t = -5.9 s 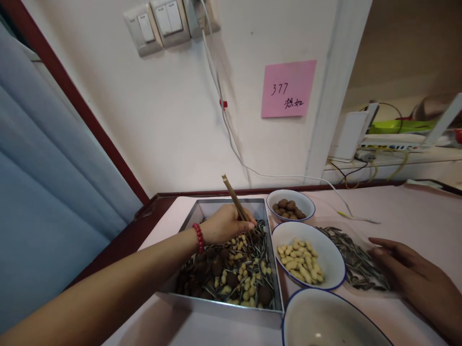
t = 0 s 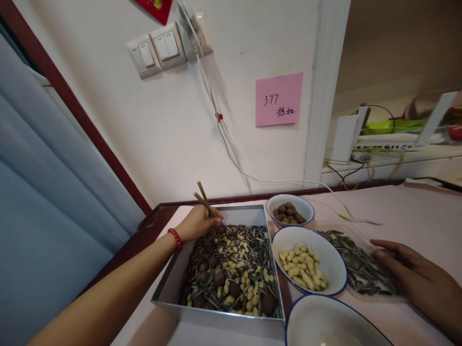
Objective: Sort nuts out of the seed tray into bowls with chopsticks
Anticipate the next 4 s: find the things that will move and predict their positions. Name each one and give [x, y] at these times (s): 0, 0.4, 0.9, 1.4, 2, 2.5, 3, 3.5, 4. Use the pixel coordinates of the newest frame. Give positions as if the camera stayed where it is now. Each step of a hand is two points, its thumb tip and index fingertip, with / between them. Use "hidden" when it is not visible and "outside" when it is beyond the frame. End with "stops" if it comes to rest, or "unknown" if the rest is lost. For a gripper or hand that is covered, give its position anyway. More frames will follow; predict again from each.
wooden chopsticks: [210, 209] [199, 205] [258, 172] [200, 190] [200, 210] [199, 208] [199, 210] [201, 210] [203, 213]
round brown nut: [222, 229] [219, 227] [282, 199] hidden hidden hidden hidden hidden hidden
left hand: [220, 220]/[222, 220] [218, 219]/[219, 220] [281, 191]/[284, 193] [231, 205]/[232, 204] [211, 223]/[213, 223] [210, 220]/[211, 221] [211, 223]/[213, 224] [213, 224]/[214, 226] [213, 227]/[216, 228]

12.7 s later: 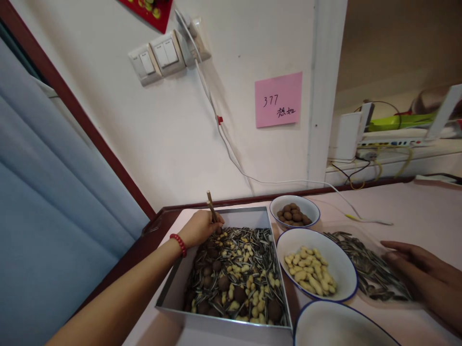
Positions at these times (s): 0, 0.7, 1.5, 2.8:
wooden chopsticks: [214, 214] [216, 217] [213, 217] [203, 210]

